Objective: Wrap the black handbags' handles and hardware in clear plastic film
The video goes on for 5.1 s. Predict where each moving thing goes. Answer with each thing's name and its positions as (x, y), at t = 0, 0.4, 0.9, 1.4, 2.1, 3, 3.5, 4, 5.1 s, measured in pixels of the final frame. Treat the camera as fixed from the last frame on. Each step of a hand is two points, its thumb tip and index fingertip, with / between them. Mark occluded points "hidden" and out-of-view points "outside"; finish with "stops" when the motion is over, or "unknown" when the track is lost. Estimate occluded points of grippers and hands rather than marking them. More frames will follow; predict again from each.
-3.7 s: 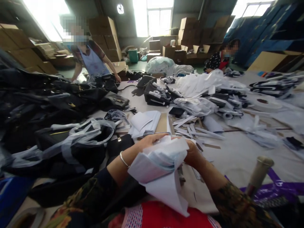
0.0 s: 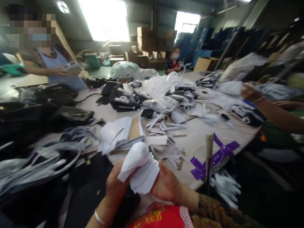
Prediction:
bundle of white translucent wrapping film: (140, 168) (153, 153) (150, 145) (132, 166) (122, 175) (127, 170) (128, 167) (127, 162) (107, 177)
left hand: (131, 168)/(130, 160) (137, 161)/(149, 155) (145, 148)/(142, 137) (132, 175)/(136, 163) (119, 180)/(122, 168) (125, 173)/(127, 166) (126, 171)/(130, 165) (126, 164)/(129, 160) (103, 180)/(111, 170)
right hand: (160, 160)/(142, 163) (161, 154)/(150, 149) (151, 148)/(149, 141) (133, 176)/(128, 162) (160, 150)/(158, 149) (156, 161)/(152, 154) (154, 160)/(151, 153) (152, 161)/(152, 154) (154, 160)/(155, 159)

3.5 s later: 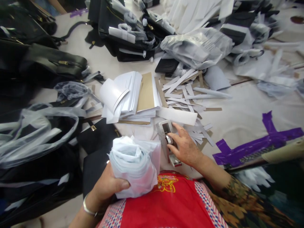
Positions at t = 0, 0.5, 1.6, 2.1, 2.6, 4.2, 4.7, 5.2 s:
bundle of white translucent wrapping film: (135, 166) (133, 158) (104, 178) (96, 184) (110, 170) hidden (142, 196) (138, 211)
left hand: (130, 183)/(138, 156) (130, 171)/(136, 148) (94, 195)/(112, 159) (87, 200)/(102, 165) (107, 179)/(112, 154) unknown
right hand: (171, 145)/(167, 135) (167, 144)/(167, 134) (169, 143)/(170, 141) (174, 142)/(167, 137) (198, 128)/(191, 124) (199, 87)/(194, 93) (147, 164)/(152, 159) unknown

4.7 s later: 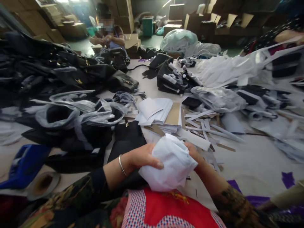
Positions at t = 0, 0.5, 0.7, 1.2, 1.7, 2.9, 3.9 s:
bundle of white translucent wrapping film: (168, 163) (163, 171) (157, 163) (156, 162) (159, 168) (169, 167) (183, 140)
left hand: (163, 168)/(173, 157) (162, 170)/(160, 168) (157, 163)/(157, 161) (154, 158)/(156, 160) (161, 166)/(162, 165) (174, 171)/(174, 164) (186, 138)/(185, 137)

